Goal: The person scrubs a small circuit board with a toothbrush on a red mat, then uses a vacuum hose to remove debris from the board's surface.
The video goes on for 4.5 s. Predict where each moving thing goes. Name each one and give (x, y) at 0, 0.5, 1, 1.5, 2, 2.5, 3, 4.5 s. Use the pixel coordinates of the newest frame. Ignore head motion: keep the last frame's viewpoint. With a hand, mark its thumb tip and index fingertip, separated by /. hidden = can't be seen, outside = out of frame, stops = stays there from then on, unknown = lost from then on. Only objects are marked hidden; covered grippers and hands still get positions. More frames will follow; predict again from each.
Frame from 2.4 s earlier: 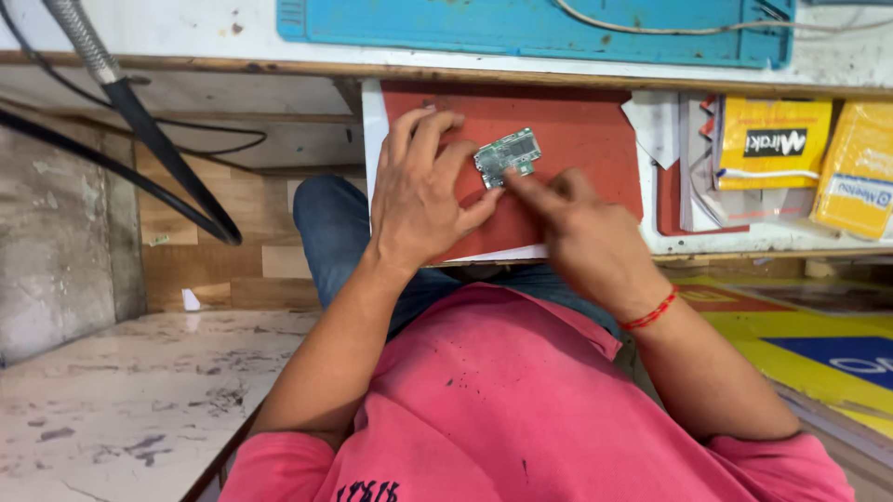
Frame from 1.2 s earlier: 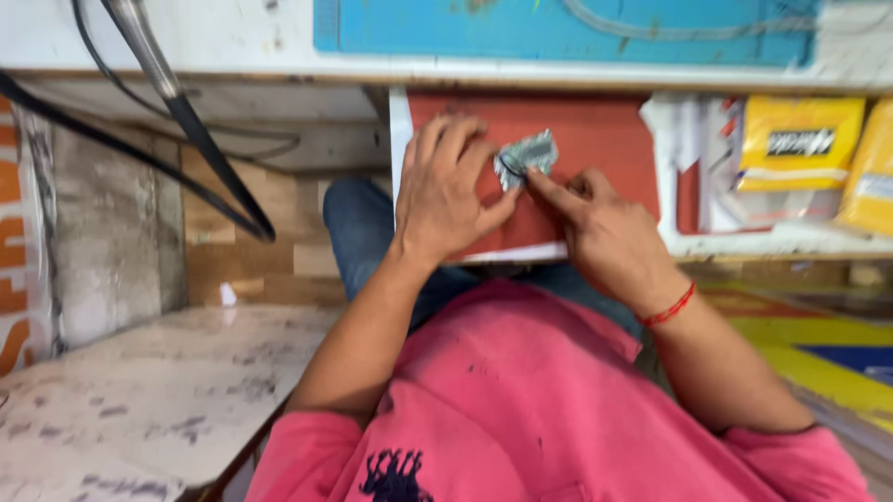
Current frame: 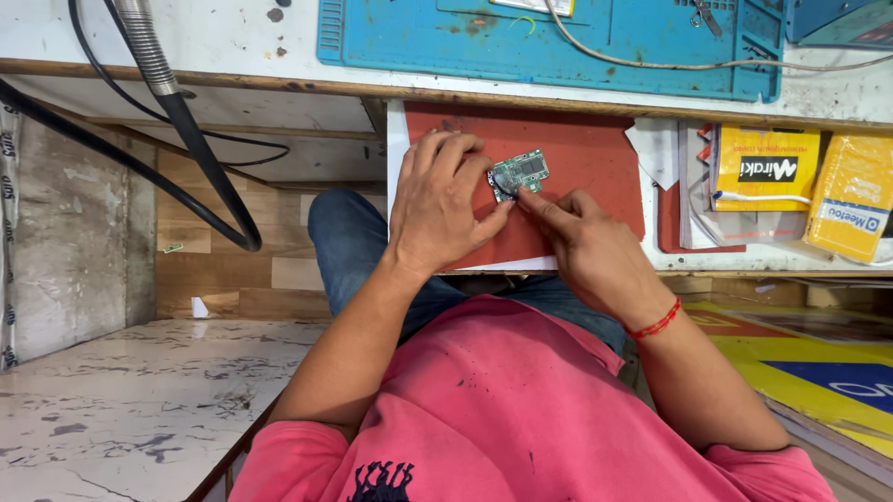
purple and teal toothbrush: (508, 191) (511, 188) (526, 176) (526, 172) (537, 154) (532, 173) (535, 183) (515, 184)
right hand: (548, 223)/(519, 187) (545, 225)/(518, 186) (568, 224)/(537, 178) (565, 221)/(536, 178) (577, 211)/(552, 166) (560, 222)/(538, 171) (572, 221)/(544, 176) (564, 227)/(530, 182)

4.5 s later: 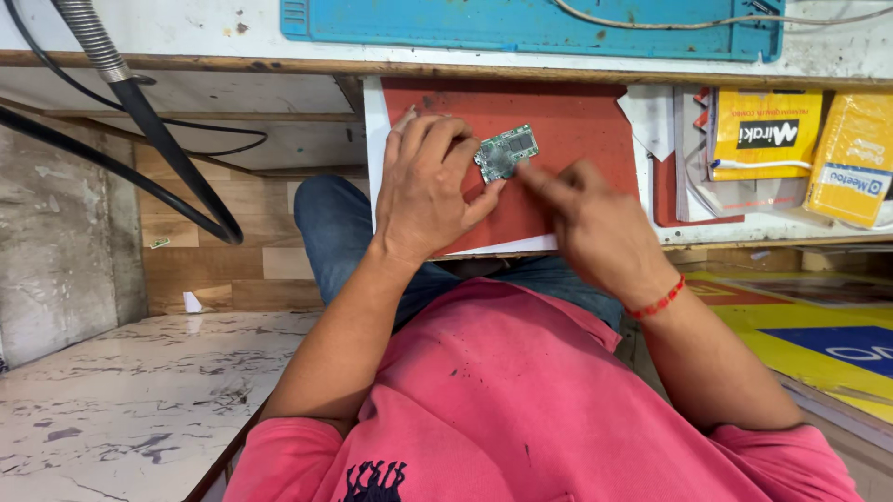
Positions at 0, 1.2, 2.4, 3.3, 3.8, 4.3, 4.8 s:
purple and teal toothbrush: (508, 165) (504, 159) (510, 170) (496, 142) (506, 169) stops
right hand: (560, 208)/(523, 162) (544, 200)/(514, 156) (550, 211)/(523, 169) (555, 194)/(522, 152) (555, 213)/(520, 171) (564, 214)/(526, 170) (554, 210)/(519, 166)

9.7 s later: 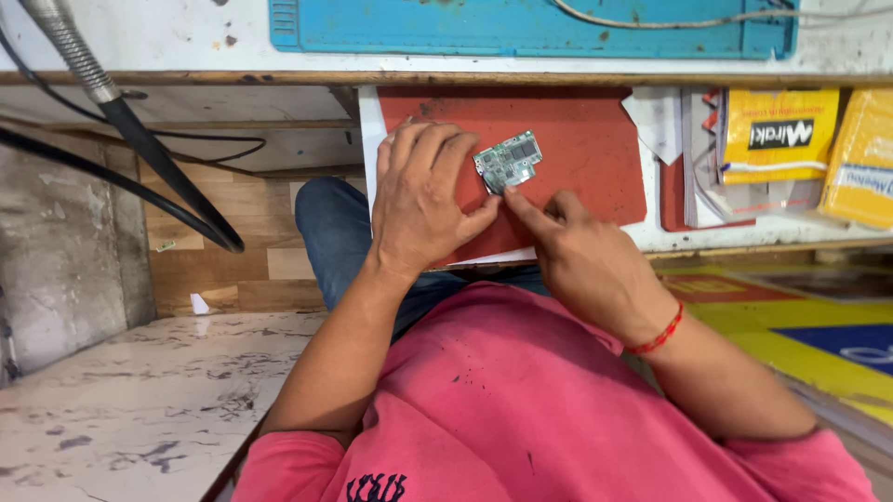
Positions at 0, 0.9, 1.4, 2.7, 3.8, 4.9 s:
purple and teal toothbrush: (498, 184) (527, 133) (526, 144) (499, 173) (532, 134) (516, 159)
right hand: (538, 225)/(501, 179) (568, 197)/(541, 146) (565, 205)/(537, 155) (538, 215)/(510, 172) (571, 194)/(542, 143) (549, 202)/(525, 164)

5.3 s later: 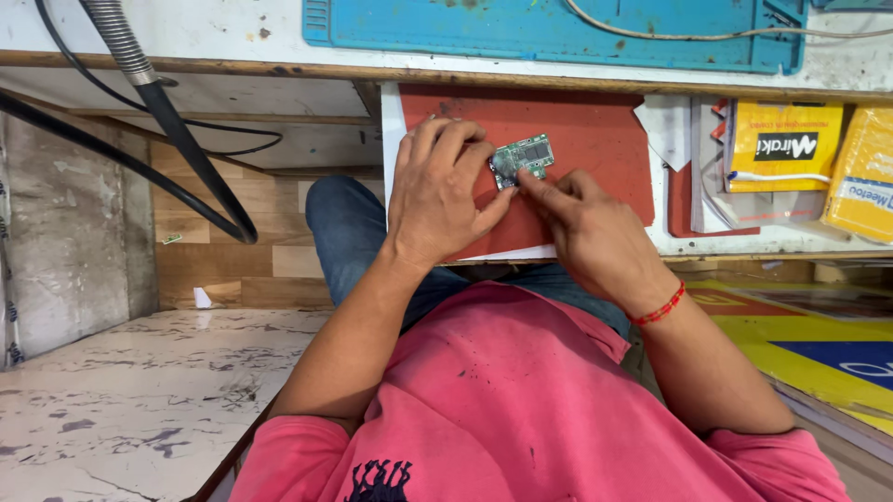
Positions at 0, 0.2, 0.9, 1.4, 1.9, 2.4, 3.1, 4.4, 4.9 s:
purple and teal toothbrush: (511, 169) (518, 176) (531, 158) (503, 174) (503, 170) (508, 169) (516, 160) (538, 139) (531, 139)
right hand: (548, 208)/(520, 168) (577, 210)/(541, 166) (588, 207)/(545, 163) (547, 213)/(512, 171) (541, 211)/(512, 170) (555, 211)/(524, 165) (558, 210)/(528, 166) (576, 198)/(551, 152) (570, 197)/(546, 148)

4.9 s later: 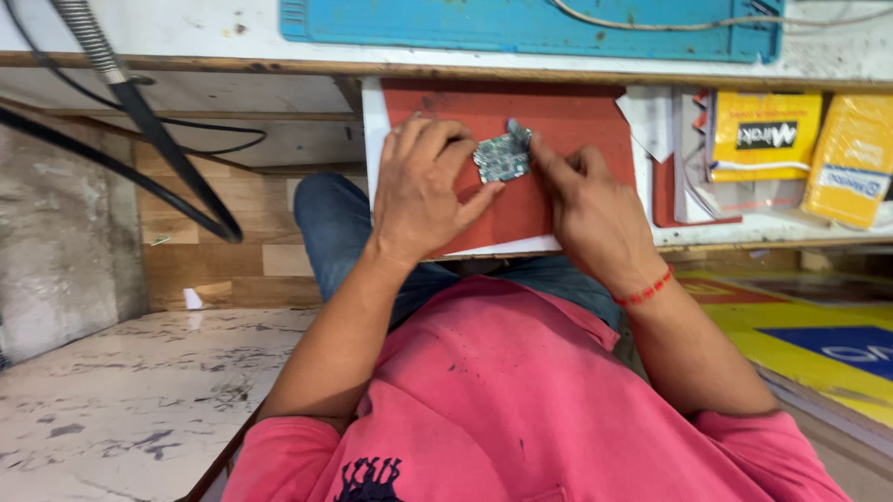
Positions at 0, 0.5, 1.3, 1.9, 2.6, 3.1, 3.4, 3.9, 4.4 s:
purple and teal toothbrush: (522, 135) (535, 128) (496, 159) (516, 143) (511, 163) (529, 160) (526, 166) (599, 169) (622, 153)
black nozzle wand with hose: (85, 28) (85, 28) (85, 28) (85, 28) (85, 28) (85, 28) (85, 28) (85, 28) outside
left hand: (498, 190)/(479, 148) (502, 187)/(481, 144) (494, 188)/(477, 140) (501, 187)/(479, 146) (498, 185)/(479, 144) (502, 183)/(480, 141) (501, 178)/(479, 134) (441, 157)/(405, 119) outside
right hand: (562, 192)/(537, 144) (564, 186)/(545, 142) (537, 205)/(507, 165) (548, 191)/(524, 153) (561, 210)/(528, 167) (550, 200)/(536, 157) (545, 204)/(528, 155) (600, 183)/(600, 150) (638, 169)/(639, 150)

